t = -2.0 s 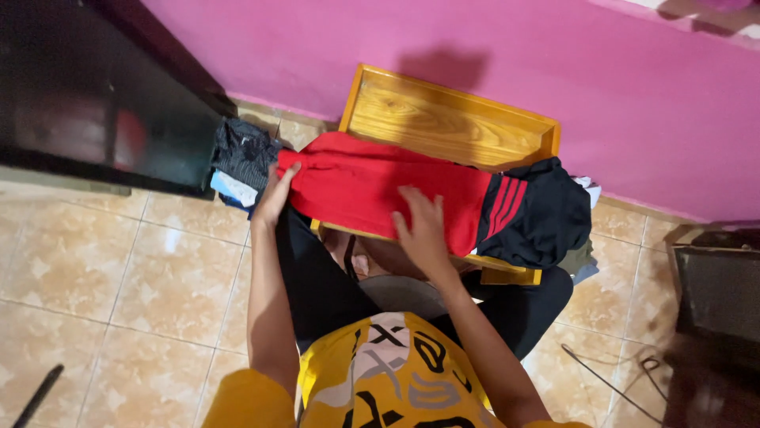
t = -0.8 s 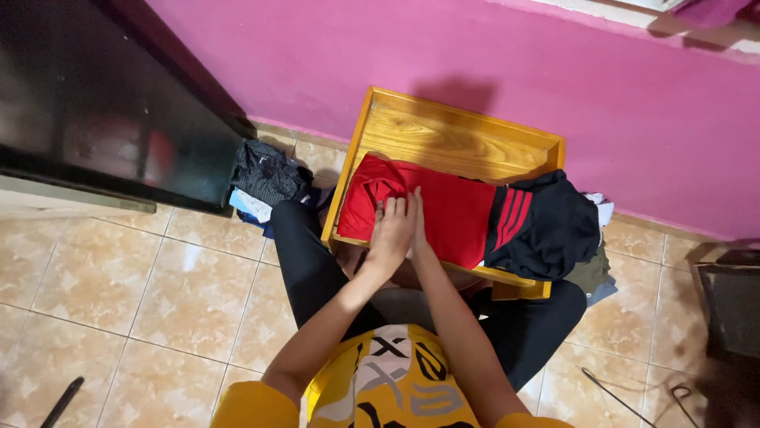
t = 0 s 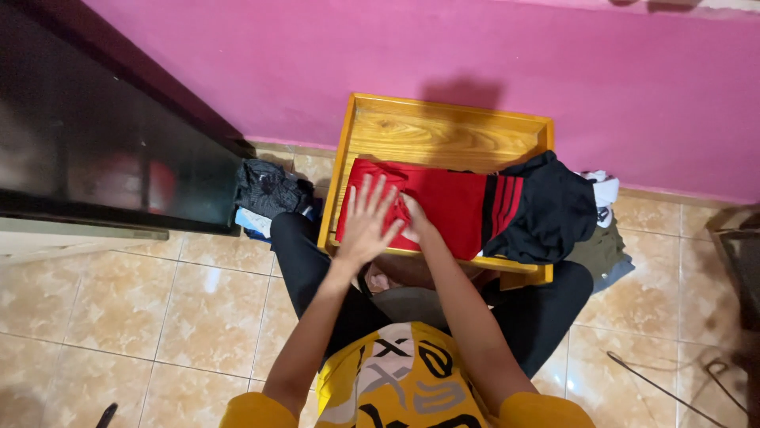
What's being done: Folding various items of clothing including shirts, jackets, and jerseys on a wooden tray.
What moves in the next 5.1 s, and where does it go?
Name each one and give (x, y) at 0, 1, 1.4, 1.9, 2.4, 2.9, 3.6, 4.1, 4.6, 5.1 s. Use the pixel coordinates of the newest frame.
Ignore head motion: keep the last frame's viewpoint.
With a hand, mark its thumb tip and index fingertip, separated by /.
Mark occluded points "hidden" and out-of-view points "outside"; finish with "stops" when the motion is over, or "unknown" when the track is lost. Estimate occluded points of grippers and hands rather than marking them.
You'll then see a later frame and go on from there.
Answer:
red and black jacket: (469, 212) (475, 205) (486, 208) (503, 204) (507, 199) (502, 202) (476, 191) (492, 198) (489, 194) (488, 187)
left hand: (397, 217)/(393, 186) (379, 205)/(354, 174) (411, 206)/(378, 177) (472, 210)/(477, 177) (470, 206)/(481, 177) (422, 218)/(408, 202) (491, 241)/(521, 211) (484, 184)/(496, 164) (479, 178)/(487, 153) (476, 175)/(482, 149)
right hand: (394, 214)/(390, 199) (364, 248)/(391, 203) (372, 244)/(415, 204) (450, 220)/(439, 211) (466, 231)/(463, 220) (449, 220)/(473, 194) (492, 238)/(494, 220) (507, 205)/(522, 177) (488, 184)/(507, 160) (485, 182)/(504, 158)

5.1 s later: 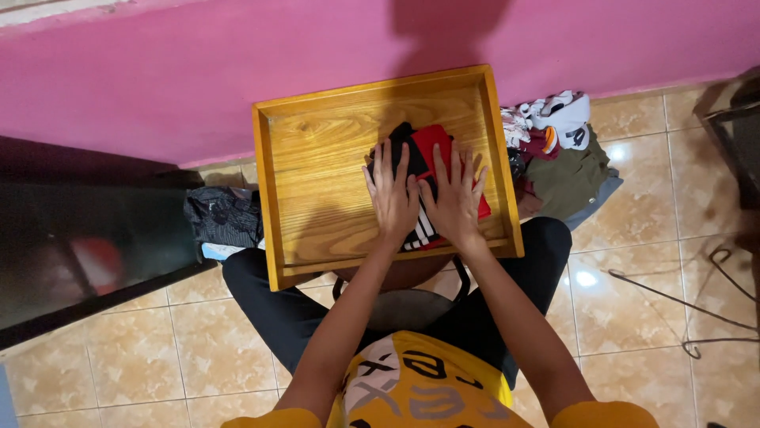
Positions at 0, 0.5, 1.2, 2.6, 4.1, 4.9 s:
red and black jacket: (425, 184) (424, 183) (425, 179) (359, 199) (212, 259) (212, 259)
left hand: (410, 174)/(407, 144) (404, 177)/(406, 145) (407, 183)/(400, 150) (317, 259)/(291, 225) (449, 243)/(457, 234) (513, 176)/(508, 164)
right hand: (420, 180)/(435, 146) (419, 178)/(434, 144) (423, 182)/(438, 147) (383, 227)/(392, 211) (589, 229)/(590, 221) (631, 160)/(621, 152)

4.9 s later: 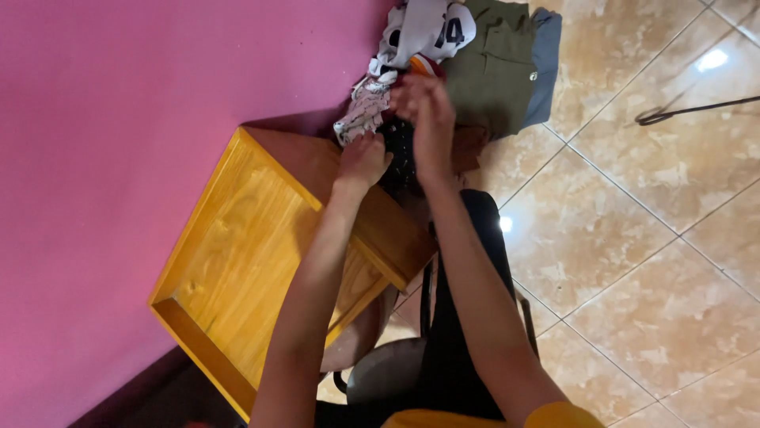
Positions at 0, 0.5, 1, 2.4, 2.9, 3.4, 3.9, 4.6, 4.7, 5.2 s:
maroon basketball jersey with orange trim: (422, 69) (425, 75) (415, 78) (268, 306) (243, 421) (283, 343) outside (93, 425) outside (256, 300)
left hand: (390, 155)/(379, 145) (404, 101)/(410, 74) (378, 95)/(384, 94) (242, 392)/(229, 387) outside (257, 373)/(253, 369) outside outside outside outside/(248, 427)
right hand: (417, 88)/(406, 86) (359, 117)/(355, 111) (404, 101)/(412, 88) (337, 200)/(330, 191) (344, 298)/(341, 301) (334, 293)/(335, 256) outside (28, 216)/(37, 195) (36, 222)/outside (440, 168)/(435, 171)

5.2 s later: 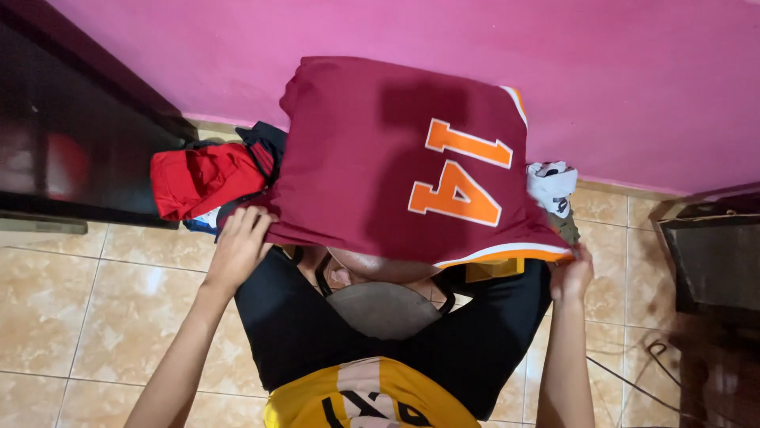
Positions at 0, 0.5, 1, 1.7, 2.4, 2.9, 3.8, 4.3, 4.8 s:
maroon basketball jersey with orange trim: (404, 166) (398, 165) (390, 173) (386, 161) (389, 159) (399, 166) (402, 172) (384, 168) (400, 192)
left hand: (271, 243)/(271, 221) (266, 241)/(265, 230) (251, 266)/(266, 247) (252, 160)/(243, 150) (231, 175)/(231, 161) (244, 177)/(249, 174) (295, 97)/(304, 79) (263, 126)/(264, 113) (266, 190)/(258, 180)
right hand: (583, 241)/(576, 240) (417, 281)/(431, 241) (465, 274)/(467, 252) (486, 192)/(489, 185) (470, 204)/(468, 193) (471, 206)/(470, 197) (469, 130)/(484, 118) (499, 150)/(497, 148) (475, 211)/(474, 203)

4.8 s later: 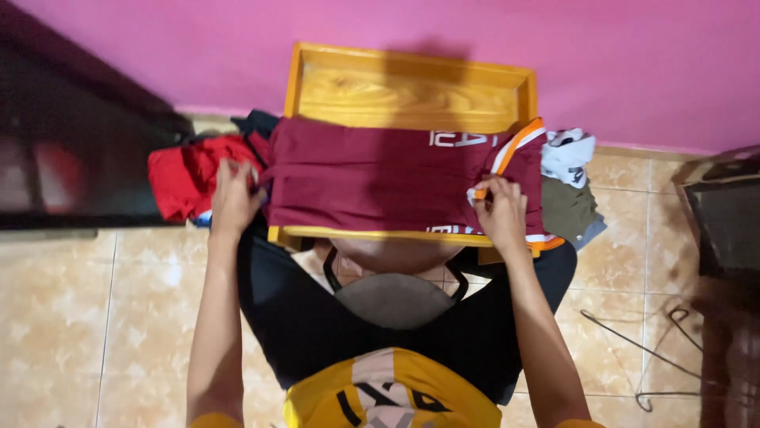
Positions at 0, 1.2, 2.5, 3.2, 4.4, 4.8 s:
maroon basketball jersey with orange trim: (401, 181) (402, 188) (408, 192) (406, 183) (327, 178) (395, 177)
left hand: (262, 188)/(252, 178) (264, 170)/(274, 167) (271, 176)/(280, 178) (272, 168)/(271, 168) (201, 151)/(188, 141) (337, 201)/(334, 176)
right hand: (482, 196)/(482, 187) (545, 184)/(561, 157) (590, 230)/(588, 215) (546, 199)/(542, 201) (284, 184)/(282, 155) (361, 146)/(352, 159)

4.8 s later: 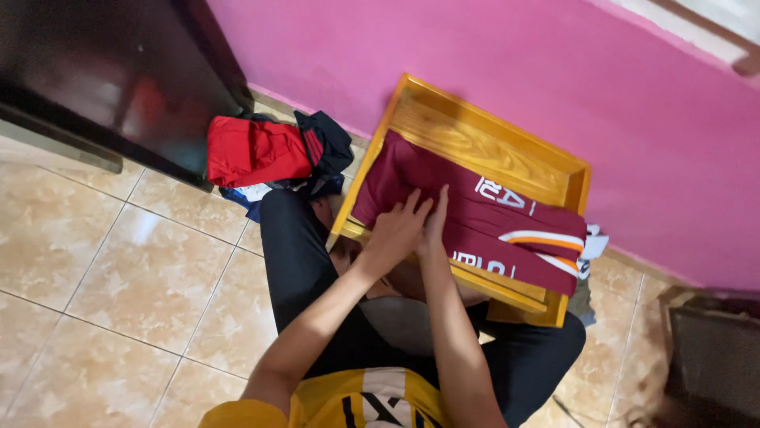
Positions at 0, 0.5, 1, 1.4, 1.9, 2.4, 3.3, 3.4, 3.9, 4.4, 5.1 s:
maroon basketball jersey with orange trim: (469, 214) (485, 221) (478, 215) (474, 211) (478, 217) (487, 222) (523, 238) (528, 236) (504, 221) (497, 226) (489, 215)
left hand: (416, 218)/(425, 195) (423, 234)/(420, 217) (427, 239)/(433, 231) (377, 205)/(373, 192) (375, 203)/(368, 192) (388, 215)/(380, 199) (453, 236)/(437, 228) (455, 231)/(443, 217) (460, 224)/(452, 218) (458, 218)/(451, 194) (512, 223)/(515, 196)
right hand: (446, 178)/(422, 186) (407, 174)/(421, 165) (445, 152)/(443, 152) (428, 184)/(447, 160) (397, 156)/(398, 149) (414, 145)/(418, 139) (493, 203)/(527, 180) (479, 227)/(498, 205) (418, 229)/(456, 206) (452, 238)/(453, 232) (470, 244)/(473, 236)

